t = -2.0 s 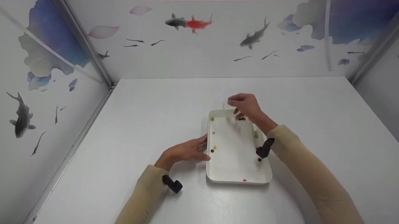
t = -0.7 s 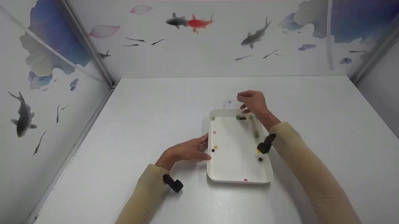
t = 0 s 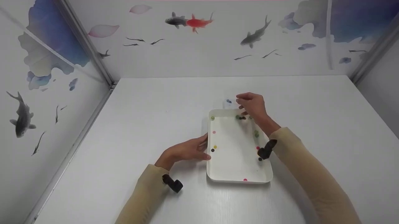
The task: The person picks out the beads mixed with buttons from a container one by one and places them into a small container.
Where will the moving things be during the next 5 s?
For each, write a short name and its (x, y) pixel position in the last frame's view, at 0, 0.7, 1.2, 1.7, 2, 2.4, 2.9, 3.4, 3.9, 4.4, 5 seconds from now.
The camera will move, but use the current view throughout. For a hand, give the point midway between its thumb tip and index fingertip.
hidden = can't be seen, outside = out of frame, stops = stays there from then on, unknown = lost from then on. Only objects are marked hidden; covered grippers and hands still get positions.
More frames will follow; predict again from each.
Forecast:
right hand: (239, 99) (233, 104) (228, 109) (224, 113) (222, 116) (221, 117) (220, 117) (218, 118) (217, 118) stops

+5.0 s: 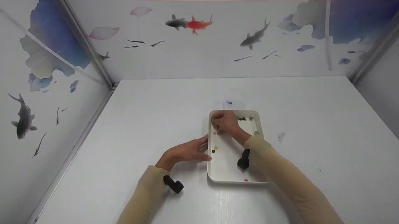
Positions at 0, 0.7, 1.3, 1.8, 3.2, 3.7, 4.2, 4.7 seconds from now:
green glass bead: (213, 120) (213, 120) (217, 117) (219, 114) (231, 100) (234, 98) (237, 98) (239, 99)
right hand: (216, 122) (216, 121) (220, 116) (221, 114) (233, 100) (236, 97) (239, 97) (241, 98)

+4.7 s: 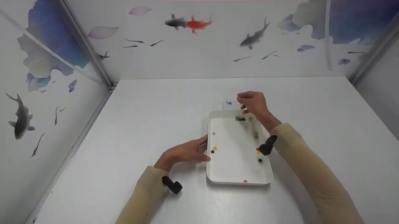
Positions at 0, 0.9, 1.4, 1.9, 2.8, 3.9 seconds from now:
right hand: (240, 99) (243, 98) (244, 97) (248, 100) (258, 119) (261, 130)

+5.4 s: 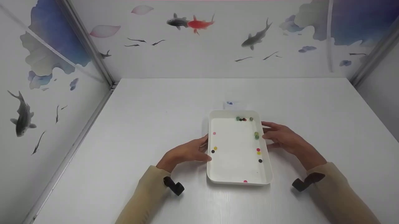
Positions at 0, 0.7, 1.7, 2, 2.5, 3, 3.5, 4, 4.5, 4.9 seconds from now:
left hand: (215, 146) (217, 146) (214, 132) (218, 129) (229, 126) (236, 123) (239, 119) (243, 121) (244, 121) (240, 119)

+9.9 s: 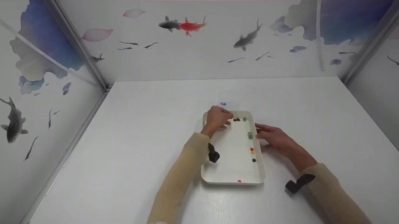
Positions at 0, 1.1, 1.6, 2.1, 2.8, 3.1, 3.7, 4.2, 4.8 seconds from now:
green glass bead: (232, 116) (229, 103) (227, 101) (231, 102) (231, 102) hidden hidden hidden hidden
left hand: (234, 116) (233, 102) (230, 101) (231, 101) (233, 102) (235, 104) (240, 115) (242, 117) (244, 118)

